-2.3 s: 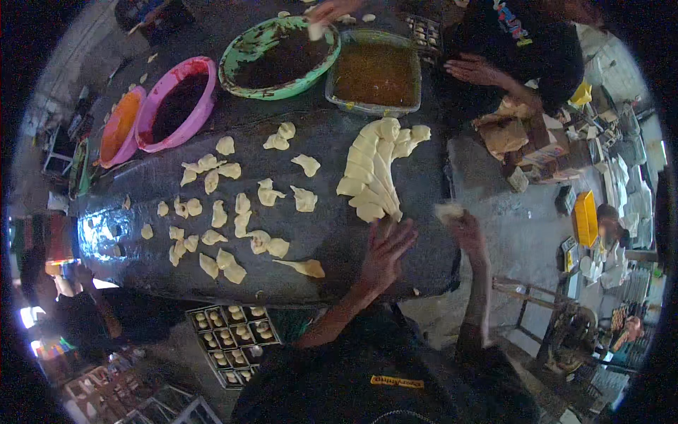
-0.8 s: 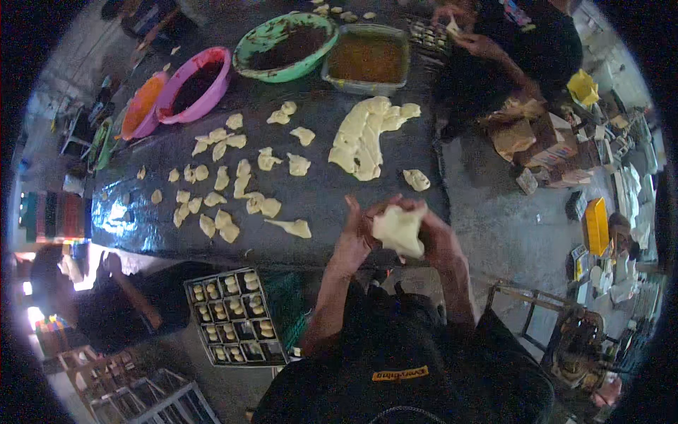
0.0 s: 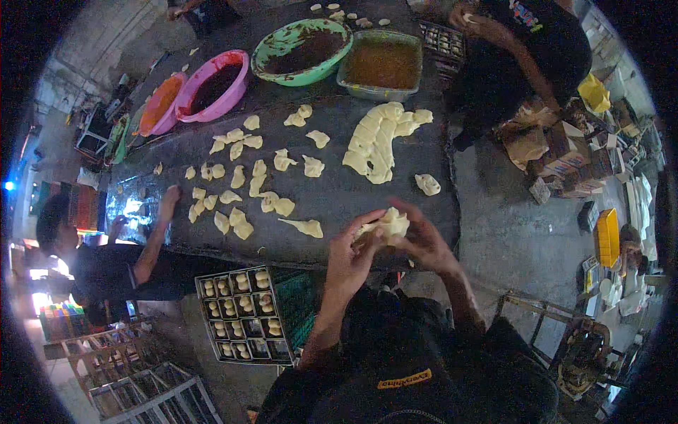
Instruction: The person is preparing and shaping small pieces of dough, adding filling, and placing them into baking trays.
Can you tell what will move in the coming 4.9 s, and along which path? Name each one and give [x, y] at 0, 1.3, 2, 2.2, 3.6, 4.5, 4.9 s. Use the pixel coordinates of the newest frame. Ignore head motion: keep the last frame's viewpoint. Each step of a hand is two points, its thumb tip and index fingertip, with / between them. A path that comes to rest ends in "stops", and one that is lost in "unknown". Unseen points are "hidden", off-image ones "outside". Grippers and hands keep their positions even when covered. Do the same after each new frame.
large dough mass: [378, 139] [378, 139] [380, 129] [399, 122] [379, 131] stops
ragged dough piece: [386, 226] [359, 211] [349, 206] stops
small dough piece: hidden hidden hidden [410, 244] [432, 206] [343, 182] [375, 194]
left hand: [382, 231]/[381, 214] [355, 221]/[356, 206] [386, 153]/[395, 133] [386, 155]/[394, 137] [417, 226]/[416, 195] [364, 193]/[359, 162] [407, 219]/[407, 183]
right hand: [406, 226]/[398, 209] [408, 165]/[415, 150] [393, 174]/[396, 164] [412, 234]/[410, 230] [445, 206]/[441, 195] [439, 231]/[436, 220] [483, 137]/[491, 115]

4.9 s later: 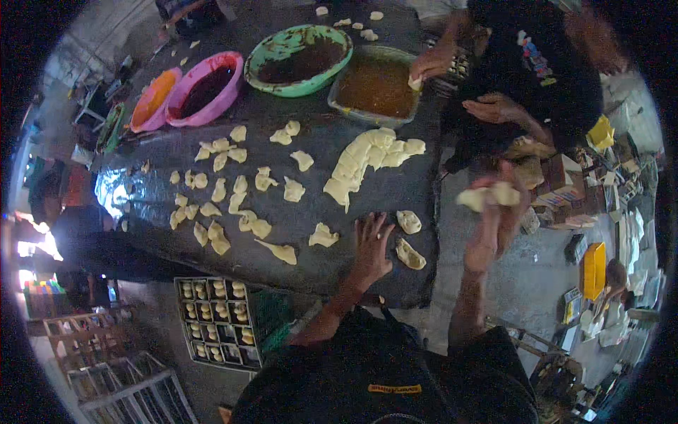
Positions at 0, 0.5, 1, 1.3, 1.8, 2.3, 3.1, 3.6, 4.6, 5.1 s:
large dough mass: [363, 158] [371, 150] [383, 146] [371, 150] [371, 150] [371, 150] [380, 141] [386, 146] stops
small dough piece: [353, 238] [378, 237] stops
small dough piece: [488, 196] [419, 186] stops
small dough piece: hidden hidden [251, 285] [270, 254] [218, 239] [259, 153] [274, 160] stops
small dough piece: hidden hidden hidden hidden [449, 229] [384, 217] stops
tapered dough piece: hidden hidden hidden hidden hidden hidden [337, 188] [281, 228] [531, 260] [351, 195]
left hand: [387, 253]/[392, 218] [356, 183]/[336, 164] [245, 273]/[246, 264] [261, 267]/[260, 250] [226, 248]/[224, 234] [256, 168]/[246, 154] [335, 192]/[332, 178] [278, 245]/[254, 213] [298, 221]/[294, 209] [334, 194]/[340, 182]
right hand: [478, 195]/[492, 169] [371, 175]/[366, 160] [356, 170]/[351, 155] [310, 234]/[311, 211] [456, 241]/[454, 219] [383, 208]/[389, 194] [375, 162]/[372, 151] [307, 218]/[303, 207] [428, 214]/[433, 183] [396, 147]/[403, 140]

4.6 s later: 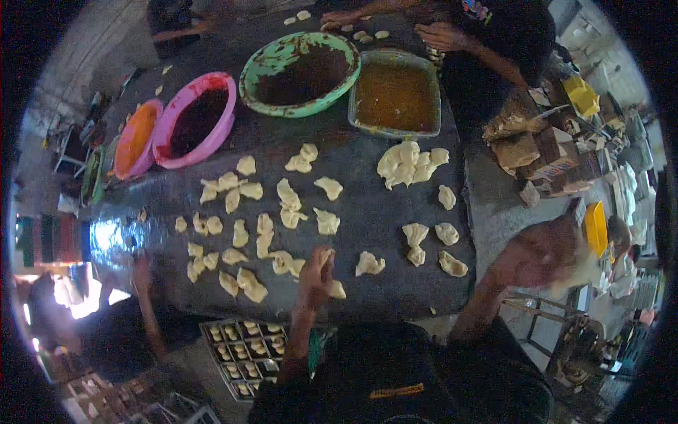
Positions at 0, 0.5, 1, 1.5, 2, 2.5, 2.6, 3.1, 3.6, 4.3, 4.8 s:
tapered dough piece: [572, 270] [382, 218] stops
small dough piece: hidden hidden [489, 139] [423, 124] [352, 176] stops
small dough piece: hidden hidden [340, 218] [279, 255] [263, 195] [265, 219] stops
elongated dough piece: hidden hidden hidden hidden hidden hidden hidden [435, 193] [491, 245] [575, 206] [449, 160]
small dough piece: hidden hidden hidden hidden hidden hidden hidden hidden hidden [308, 249] [361, 228]
left hand: [340, 260]/[330, 247] [364, 220]/[368, 207] [330, 223]/[329, 211] [284, 242]/[277, 231] [263, 204]/[253, 199] [380, 159]/[385, 148] [397, 161]/[402, 151] [406, 169]/[407, 162] [443, 201]/[434, 178] [313, 252]/[298, 239] [364, 235]/[347, 224]
right hand: [482, 240]/[480, 207] [414, 160]/[419, 151] [518, 128]/[507, 114] [420, 108]/[422, 93] [389, 171]/[393, 166] [436, 168]/[437, 154] [421, 167]/[422, 149] [433, 209]/[432, 190] [498, 249]/[489, 232] [561, 221]/[562, 197] [402, 241]/[394, 234]

